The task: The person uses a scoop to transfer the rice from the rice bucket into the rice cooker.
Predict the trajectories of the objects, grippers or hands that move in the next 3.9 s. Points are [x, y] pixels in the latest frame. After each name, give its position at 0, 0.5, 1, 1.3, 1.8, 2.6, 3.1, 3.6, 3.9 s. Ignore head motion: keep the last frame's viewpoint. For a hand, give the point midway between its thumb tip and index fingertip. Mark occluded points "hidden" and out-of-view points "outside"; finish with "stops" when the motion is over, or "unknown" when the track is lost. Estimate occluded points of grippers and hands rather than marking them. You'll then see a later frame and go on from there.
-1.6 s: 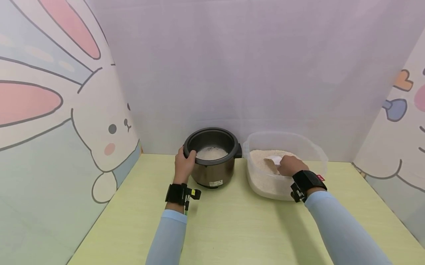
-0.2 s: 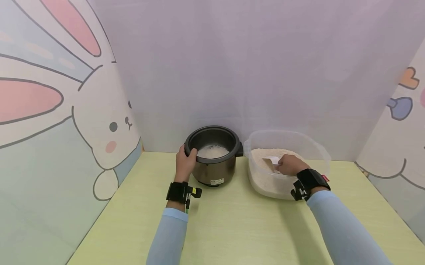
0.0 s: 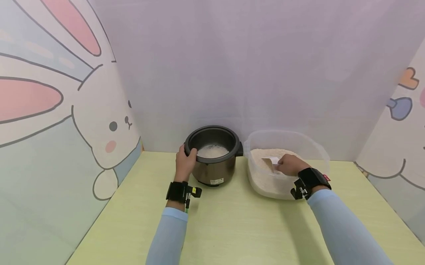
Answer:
white plastic rice scoop: [271, 163] [270, 163] [267, 161] [265, 159] [264, 153] [270, 139] [268, 128] [256, 125] [247, 126]
right hand: [281, 168] [279, 169] [275, 165] [275, 160] [278, 157] [283, 147] [277, 137] [265, 134] [258, 136]

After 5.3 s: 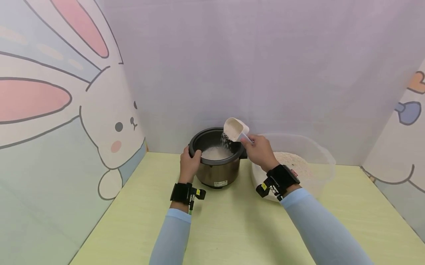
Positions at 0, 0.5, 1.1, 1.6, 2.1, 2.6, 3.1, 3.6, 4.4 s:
white plastic rice scoop: hidden [235, 129] [235, 130] [233, 131] [232, 132] [229, 134] [227, 137] [230, 134] [263, 131]

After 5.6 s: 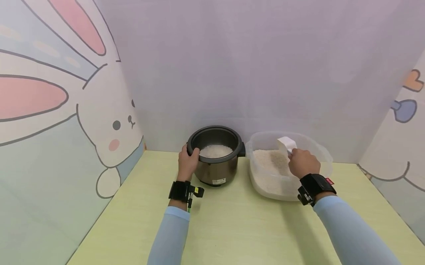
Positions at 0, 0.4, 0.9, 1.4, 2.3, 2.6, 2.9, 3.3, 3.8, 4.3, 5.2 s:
white plastic rice scoop: [287, 146] [294, 157] [283, 163] [277, 166] [274, 167] [273, 167] [273, 167] [270, 164] [269, 161] [270, 151] [268, 133]
right hand: [292, 158] [297, 166] [292, 169] [287, 170] [285, 172] [280, 172] [279, 170] [279, 167] [282, 162] [285, 156] [281, 141]

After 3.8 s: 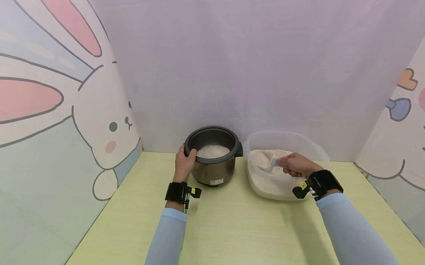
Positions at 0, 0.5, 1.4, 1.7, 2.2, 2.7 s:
white plastic rice scoop: [266, 160] [268, 151] [265, 132] [259, 128] [241, 128] [231, 130]
right hand: [279, 162] [282, 156] [278, 141] [271, 136] [255, 139] [241, 139]

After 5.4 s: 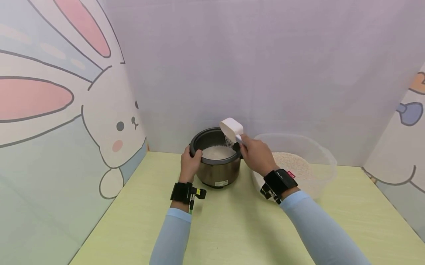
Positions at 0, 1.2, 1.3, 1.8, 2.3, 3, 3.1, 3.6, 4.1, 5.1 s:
white plastic rice scoop: [232, 130] [250, 131] [256, 132] [275, 143] [277, 147] [274, 160] [274, 161] [271, 164] [270, 166] [270, 168]
right hand: [243, 142] [260, 144] [266, 145] [284, 157] [285, 160] [285, 170] [284, 171] [283, 172] [280, 174] [277, 174]

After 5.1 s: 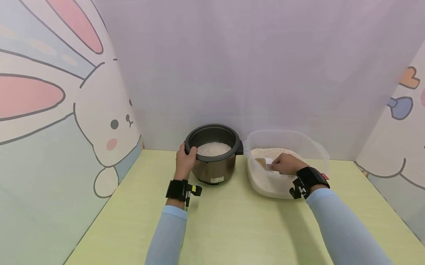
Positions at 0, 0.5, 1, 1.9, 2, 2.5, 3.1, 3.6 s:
white plastic rice scoop: [265, 164] [263, 164] [263, 162] [261, 154] [261, 152] [266, 146] [272, 139] hidden
right hand: [272, 170] [271, 167] [271, 165] [276, 157] [276, 156] [280, 151] [284, 145] unknown

